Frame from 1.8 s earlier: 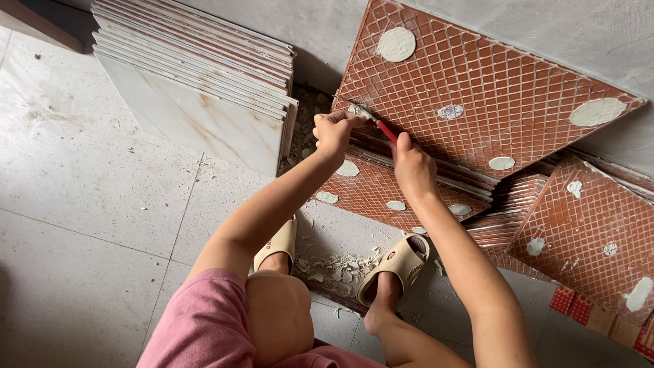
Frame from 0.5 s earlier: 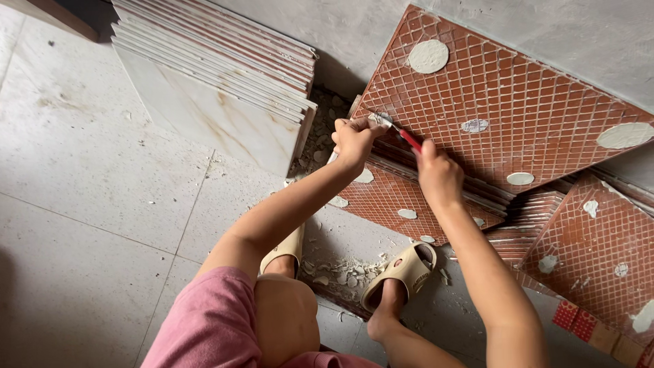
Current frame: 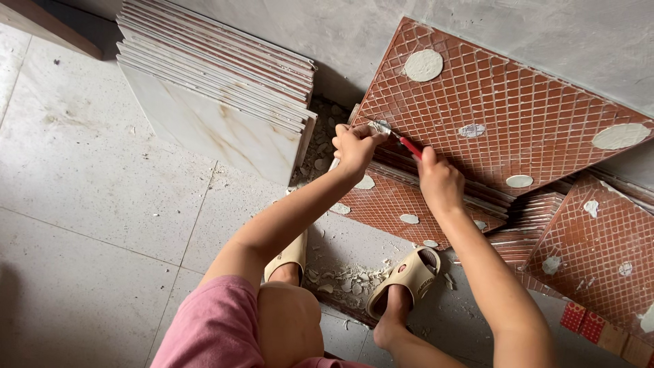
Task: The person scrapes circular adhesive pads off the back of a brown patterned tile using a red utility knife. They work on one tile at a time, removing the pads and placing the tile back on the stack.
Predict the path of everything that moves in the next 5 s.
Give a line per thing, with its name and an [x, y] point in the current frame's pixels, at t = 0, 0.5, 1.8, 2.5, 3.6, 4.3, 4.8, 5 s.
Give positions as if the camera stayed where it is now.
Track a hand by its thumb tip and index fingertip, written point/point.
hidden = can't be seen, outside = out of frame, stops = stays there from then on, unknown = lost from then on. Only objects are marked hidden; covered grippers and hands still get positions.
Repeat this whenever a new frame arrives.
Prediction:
red utility knife: [408, 145] [409, 146] [416, 152] [422, 159] [409, 154] [415, 154] [419, 158] [413, 159]
right hand: [417, 158]/[428, 163] [421, 159]/[429, 168] [439, 175]/[425, 149] [463, 191]/[429, 162] [443, 181]/[417, 154] [453, 182]/[423, 156] [456, 187]/[425, 162] [456, 188]/[422, 162]

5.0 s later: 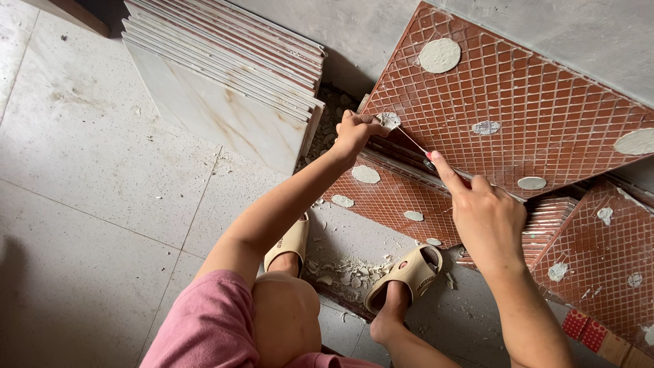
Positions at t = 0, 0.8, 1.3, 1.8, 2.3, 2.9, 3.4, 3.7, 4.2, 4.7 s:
red utility knife: [427, 154] [429, 147] [422, 149] [427, 152] [426, 153] [441, 181] [432, 160] [430, 161] [454, 153] [434, 151]
left hand: [387, 129]/[379, 134] [388, 129]/[377, 135] [387, 131]/[378, 135] [386, 131]/[377, 137] [386, 132]/[377, 136] [391, 129]/[380, 136] [390, 125]/[379, 129] [394, 120]/[388, 132] stops
right hand: [471, 187]/[437, 158] [469, 178]/[439, 151] [465, 179]/[430, 148] [474, 181]/[436, 148] [472, 183]/[436, 154] [466, 205]/[452, 179] [458, 184]/[442, 158] [470, 185]/[436, 163] [472, 175]/[458, 155] [472, 179]/[440, 151]

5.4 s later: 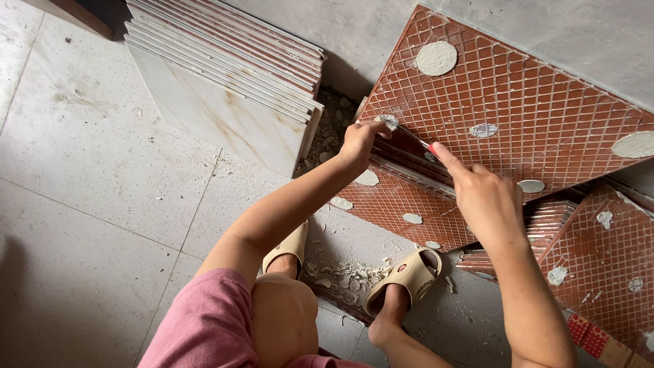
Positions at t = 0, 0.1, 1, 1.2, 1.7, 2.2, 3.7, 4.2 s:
right hand: [461, 172]/[436, 144] [474, 177]/[448, 148] [467, 170]/[434, 142] [469, 176]/[441, 148] [457, 178]/[438, 149] [455, 179]/[440, 151] [429, 160]/[440, 165] [426, 154]/[436, 162]

